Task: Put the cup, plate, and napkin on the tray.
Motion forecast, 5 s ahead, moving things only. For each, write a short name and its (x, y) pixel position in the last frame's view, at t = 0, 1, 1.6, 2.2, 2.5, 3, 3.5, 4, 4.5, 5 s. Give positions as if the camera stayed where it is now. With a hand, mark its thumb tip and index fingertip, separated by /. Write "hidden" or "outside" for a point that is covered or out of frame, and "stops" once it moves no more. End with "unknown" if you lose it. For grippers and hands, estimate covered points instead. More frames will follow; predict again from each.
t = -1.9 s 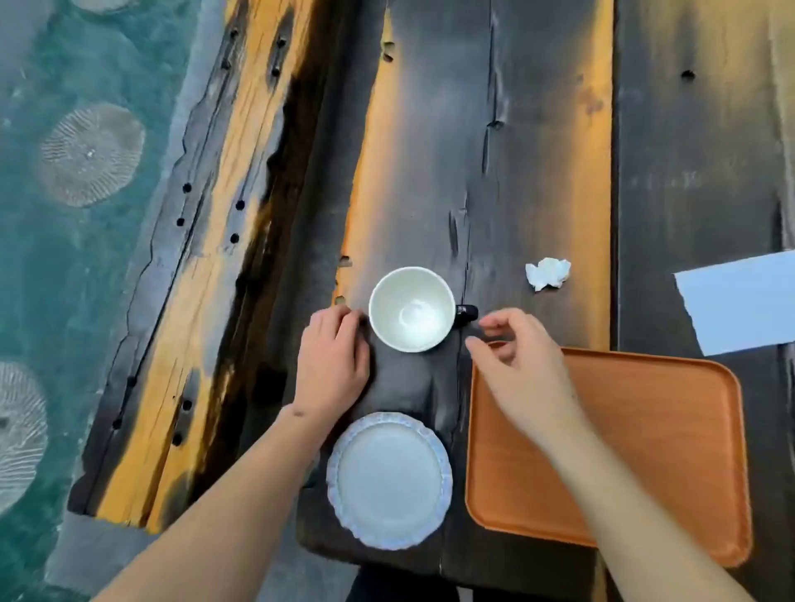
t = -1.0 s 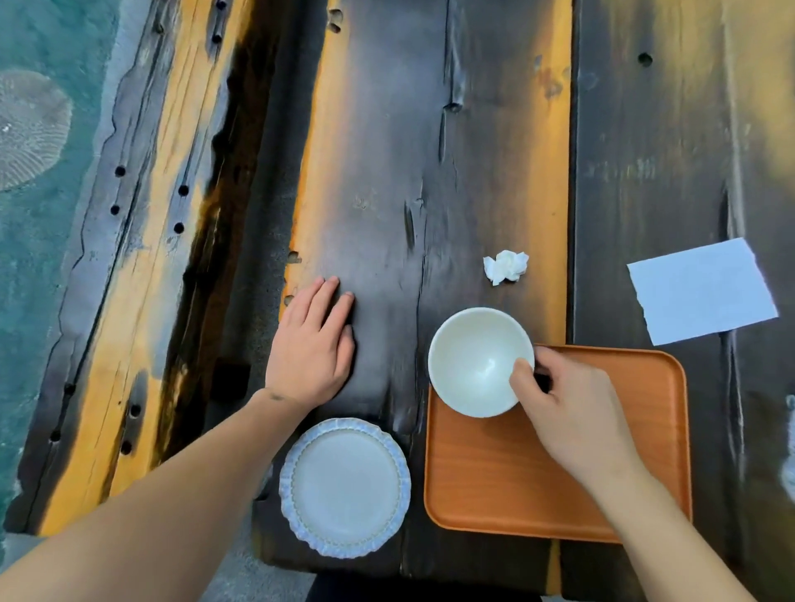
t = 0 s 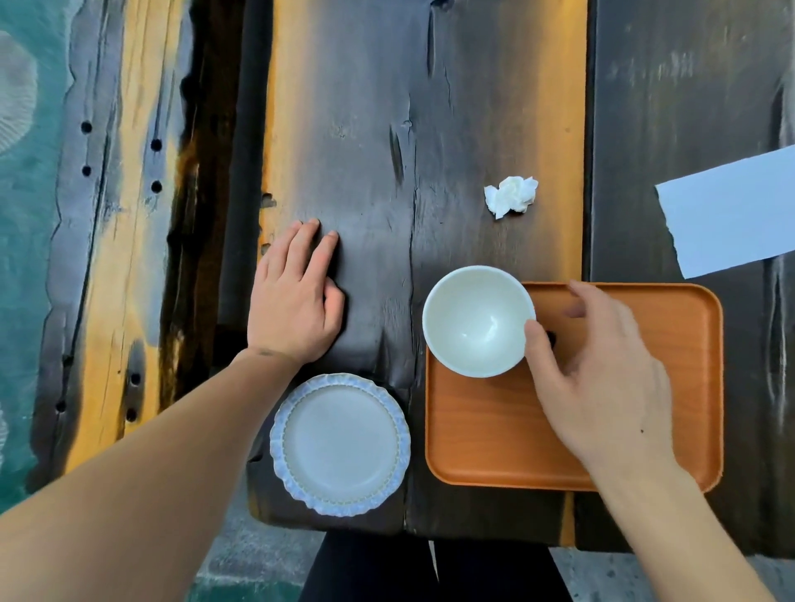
small plate with blue scalloped rim: (340, 444) (354, 456) (539, 445) (532, 426) (527, 431) stops
crumpled white napkin: (511, 196) (511, 196) (511, 196) (511, 196) (511, 196) (511, 196) (511, 190) (578, 297) (556, 324) (559, 327)
left hand: (327, 277)/(323, 234) (337, 277)/(332, 235) (341, 309)/(336, 261) (340, 308)/(334, 261) (341, 308)/(335, 262) (341, 309)/(336, 260) (341, 310)/(335, 262) (340, 310)/(334, 262) (339, 314)/(334, 265) (366, 412)/(361, 373)
right hand: (535, 320)/(565, 286) (402, 424)/(406, 420) (592, 432)/(586, 419) (586, 414)/(577, 399) (578, 416)/(577, 409) (545, 229)/(553, 212) (516, 191)/(522, 182) (587, 307)/(595, 295) (559, 334)/(566, 327) (639, 499)/(658, 491)

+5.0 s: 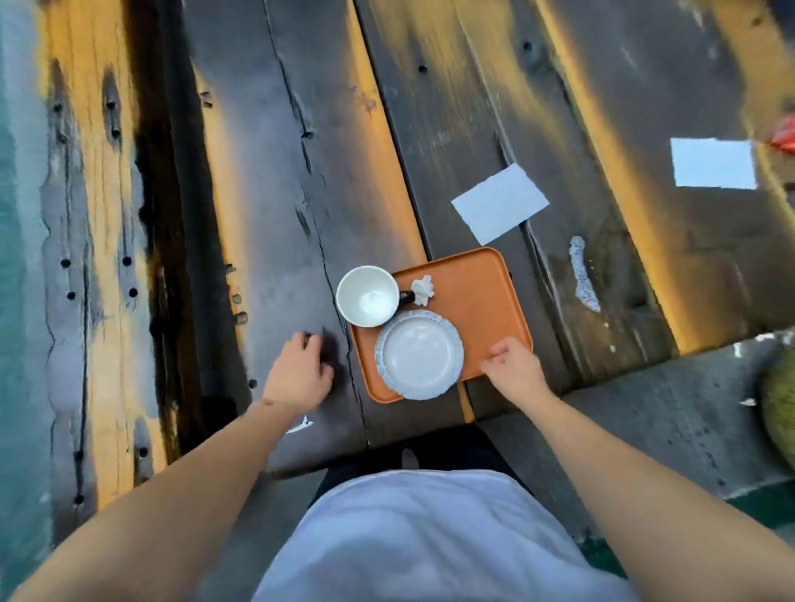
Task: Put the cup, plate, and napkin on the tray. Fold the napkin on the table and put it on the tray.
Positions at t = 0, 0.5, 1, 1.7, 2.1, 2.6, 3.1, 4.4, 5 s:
white paper napkin: (499, 204) (499, 204) (499, 204) (499, 204) (499, 204) (504, 199) (500, 203) (530, 285) (481, 300)
white paper napkin: (713, 164) (713, 164) (713, 164) (713, 164) (713, 164) (717, 160) (705, 157) (660, 225) (559, 299)
left hand: (321, 370)/(314, 352) (392, 466)/(388, 457) (477, 505)/(473, 505) (574, 386)/(571, 389) (536, 237)/(530, 243) (502, 195)/(484, 203) (499, 195)/(487, 207) (514, 277)/(514, 281) (465, 293)/(466, 295)
right hand: (482, 364)/(491, 357) (581, 496)/(588, 504) (654, 572)/(648, 578) (691, 404)/(685, 409) (720, 218)/(717, 216) (719, 161)/(732, 164) (712, 160)/(712, 167) (655, 231)/(650, 235) (564, 297)/(562, 303)

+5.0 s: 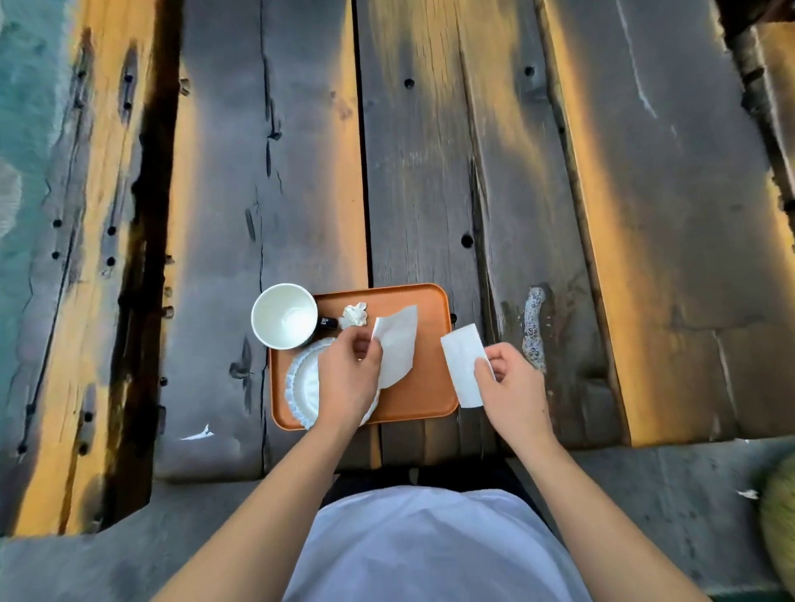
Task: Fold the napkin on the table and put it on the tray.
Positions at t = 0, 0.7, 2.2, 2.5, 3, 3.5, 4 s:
white paper napkin: (394, 345) (377, 338) (440, 352) (432, 345) (422, 362) (418, 362) (420, 368)
white paper napkin: (466, 365) (421, 368) (411, 382) stops
left hand: (373, 336)/(375, 338) (353, 334)/(356, 333) (416, 335)/(423, 328) (395, 316)/(423, 329) (424, 363)/(422, 336) (403, 338)/(398, 342) (403, 347)/(391, 354)
right hand: (483, 360)/(479, 366) (439, 353)/(446, 345) (437, 337)/(434, 324) (434, 337)/(438, 337) (431, 348)/(427, 352) (438, 348)/(440, 352) (434, 358)/(439, 357)

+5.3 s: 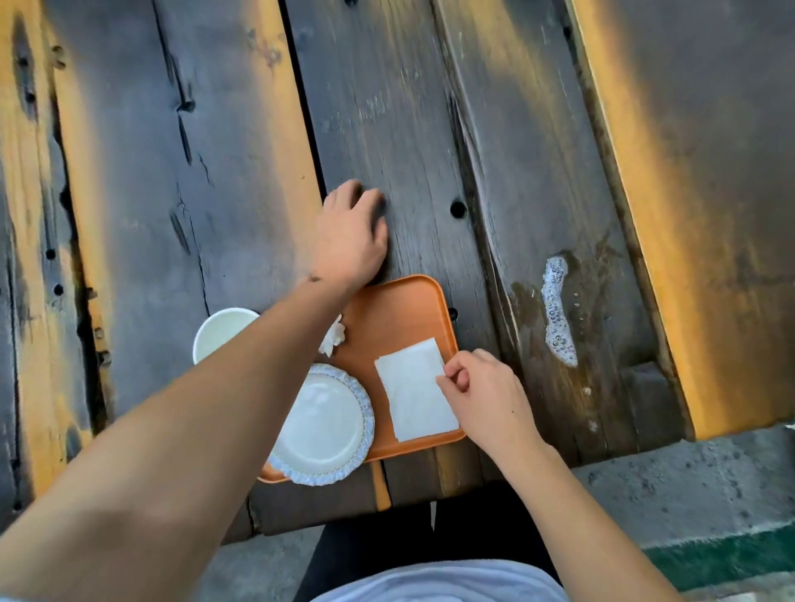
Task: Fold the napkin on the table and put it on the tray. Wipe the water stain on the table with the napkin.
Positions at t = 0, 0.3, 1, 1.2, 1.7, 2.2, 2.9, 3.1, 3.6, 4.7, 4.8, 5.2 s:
white paper napkin: (417, 390) (420, 386) (604, 171) (572, 220) (566, 316) (568, 344) (561, 322) (577, 367) (554, 239) (551, 386) (553, 386) (553, 139)
left hand: (377, 221)/(372, 203) (393, 200)/(388, 163) (388, 202)/(388, 159) stops
right hand: (438, 373)/(443, 373) (442, 375)/(450, 380) (620, 191)/(618, 187) (566, 233)/(560, 220) (571, 341)/(551, 319) (577, 362)/(565, 344) (585, 363)/(567, 328) (591, 401)/(572, 386) (580, 258)/(564, 252) (589, 388)/(562, 385) (591, 380)/(563, 379) (584, 153)/(558, 153)

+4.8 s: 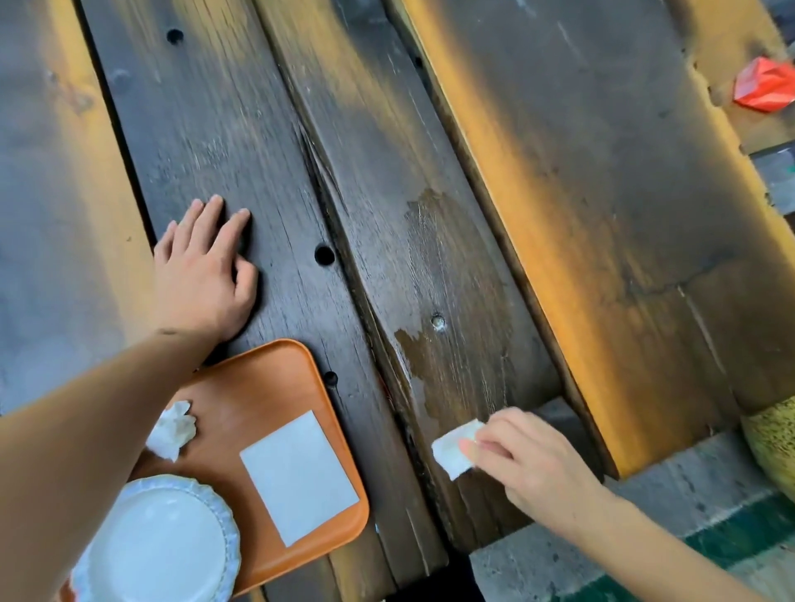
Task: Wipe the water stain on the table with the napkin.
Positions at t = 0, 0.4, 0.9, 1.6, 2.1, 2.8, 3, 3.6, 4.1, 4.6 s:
white paper napkin: (458, 448) (414, 168) (510, 456) (447, 314) (459, 304) (474, 447) (470, 439) (446, 202) (443, 192) (464, 428)
right hand: (497, 434)/(470, 435) (452, 181)/(427, 182) (520, 564)/(500, 469) (480, 334)/(459, 327) (506, 308)/(473, 308) (513, 461)/(489, 453) (491, 454)/(489, 450) (456, 190)/(449, 191) (443, 198)/(444, 194) (495, 441)/(463, 429)

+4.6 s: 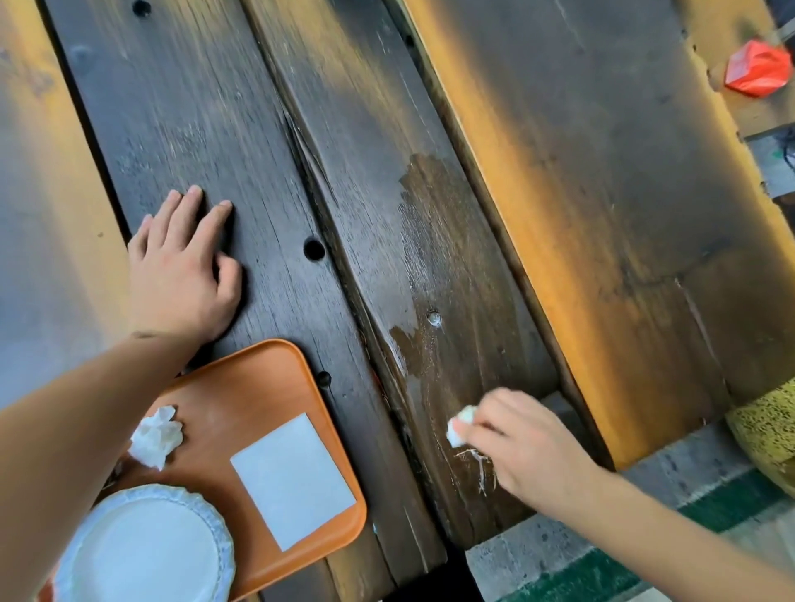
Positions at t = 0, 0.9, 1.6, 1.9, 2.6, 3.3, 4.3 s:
white paper napkin: (461, 426) (476, 461) (496, 357) (507, 426) (512, 432) (472, 226) (473, 257)
right hand: (492, 438)/(460, 427) (504, 461)/(474, 455) (522, 351)/(503, 350) (521, 429)/(515, 404) (497, 438)/(512, 427) (482, 228)/(476, 224) (477, 262)/(474, 267)

